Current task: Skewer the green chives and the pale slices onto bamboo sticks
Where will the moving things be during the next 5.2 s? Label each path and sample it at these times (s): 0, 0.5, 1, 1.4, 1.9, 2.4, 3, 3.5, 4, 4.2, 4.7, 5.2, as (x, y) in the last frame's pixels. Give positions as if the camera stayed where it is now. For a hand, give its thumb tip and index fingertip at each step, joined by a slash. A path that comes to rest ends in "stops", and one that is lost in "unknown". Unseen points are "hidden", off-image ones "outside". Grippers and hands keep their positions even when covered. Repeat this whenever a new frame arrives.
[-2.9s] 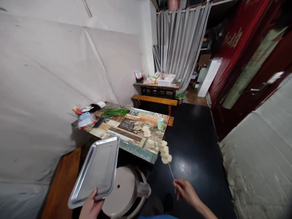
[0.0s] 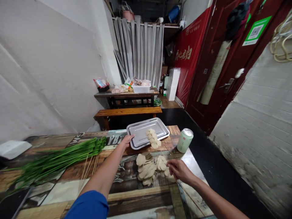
rectangular metal tray: (147, 133) (151, 136) stops
skewer of pale slices: (153, 139) (148, 135) stops
skewer of pale slices: (167, 170) (167, 170) (167, 170) (167, 170) (175, 174) (183, 177) (182, 177) (183, 177) stops
left hand: (137, 135)/(137, 135) (138, 136)/(138, 136) (137, 133)/(136, 134) (160, 168)/(160, 162) (162, 168)/(164, 167) (168, 161)/(163, 159) (163, 161)/(160, 161) (167, 162)/(159, 161) (166, 167)/(161, 164) (164, 168)/(162, 163) (167, 164)/(166, 166) (167, 156)/(167, 158)
right hand: (168, 165)/(168, 170) (157, 152)/(157, 158) (171, 156)/(172, 164) (192, 192)/(191, 196) (200, 197)/(193, 194) (208, 207)/(201, 200) (207, 208)/(200, 202) (208, 208)/(200, 202) stops

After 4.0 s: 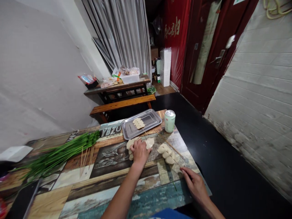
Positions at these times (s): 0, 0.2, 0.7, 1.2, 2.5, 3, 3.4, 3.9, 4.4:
pale slice: hidden hidden (150, 141) (150, 142) (150, 143) (152, 142) (153, 143) (154, 143) (156, 143)
left hand: (150, 148)/(147, 146) (149, 149)/(147, 145) (150, 145)/(150, 147) (147, 139)/(148, 140) (150, 144)/(149, 141) (153, 145)/(152, 141) (153, 144)/(152, 140) (153, 144)/(153, 140) (154, 145)/(155, 142)
right hand: (184, 172)/(180, 169) (184, 172)/(180, 169) (184, 172)/(180, 168) (183, 172)/(179, 169) (177, 180)/(174, 177) (178, 178)/(175, 175) (179, 178)/(176, 175) stops

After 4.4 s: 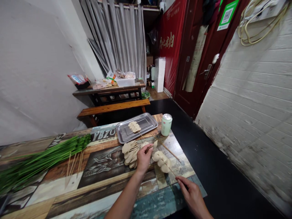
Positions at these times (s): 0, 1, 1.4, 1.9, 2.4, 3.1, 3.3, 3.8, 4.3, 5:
left hand: (153, 148)/(153, 145) (153, 149)/(152, 145) (154, 148)/(153, 145) (157, 150)/(157, 146) (158, 150)/(158, 148) stops
right hand: (179, 181)/(175, 178) (179, 182)/(175, 179) (180, 183)/(176, 178) (181, 183)/(177, 179) (182, 182)/(177, 177) (183, 182)/(178, 178) (183, 181)/(178, 178) (183, 181)/(179, 177) (183, 181)/(179, 177) (183, 178)/(179, 174)

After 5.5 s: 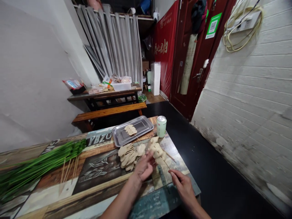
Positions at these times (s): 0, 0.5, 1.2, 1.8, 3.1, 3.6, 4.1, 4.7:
skewer of pale slices: (157, 150) (149, 151) (149, 150) (150, 151) (153, 152) (151, 155) (153, 155) (157, 148)
pale slice: (154, 140) (146, 140) (147, 138) (147, 140) (149, 141) (147, 144) (148, 145) (153, 138)
left hand: (153, 152)/(154, 151) (153, 157)/(152, 157) (153, 157)/(153, 157) (151, 152)/(150, 152) (150, 147)/(150, 147) (146, 144)/(145, 143) (148, 147)/(148, 146) (150, 147)/(151, 146)
right hand: (172, 173)/(168, 171) (159, 172)/(156, 170) (160, 171)/(157, 168) (160, 173)/(157, 171) (162, 173)/(159, 171) (163, 175)/(159, 173) (164, 176)/(161, 174) (165, 168)/(162, 167)

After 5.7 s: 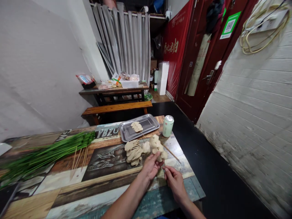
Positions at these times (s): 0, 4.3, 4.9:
skewer of pale slices: (157, 147) (138, 124) (143, 122)
pale slice: (155, 138) (137, 117) (140, 116)
left hand: (160, 152)/(159, 153) (122, 127)/(124, 124) (135, 116)/(138, 115)
right hand: (166, 168)/(162, 169) (149, 129)/(146, 129) (150, 129)/(148, 131)

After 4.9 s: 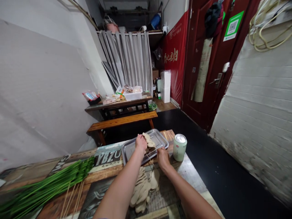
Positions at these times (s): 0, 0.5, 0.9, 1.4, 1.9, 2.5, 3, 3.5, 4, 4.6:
skewer of pale slices: (149, 141) (146, 146) stops
thin bamboo stick: hidden hidden (191, 190) (183, 180) (178, 178) (176, 177) (184, 188) outside outside outside
left hand: (140, 134)/(143, 133) (126, 135)/(126, 133) (118, 196)/(118, 185) (157, 184)/(154, 184) (156, 180)/(156, 183) (155, 189)/(155, 182) (160, 195)/(156, 183) (157, 190)/(155, 180) (159, 189)/(157, 179) (161, 191)/(160, 180)
right hand: (159, 151)/(157, 153) (156, 154)/(154, 156) (168, 186)/(165, 186) (190, 182)/(189, 186) (185, 183)/(187, 184) (186, 182)/(185, 184) (194, 201)/(193, 203) outside outside outside

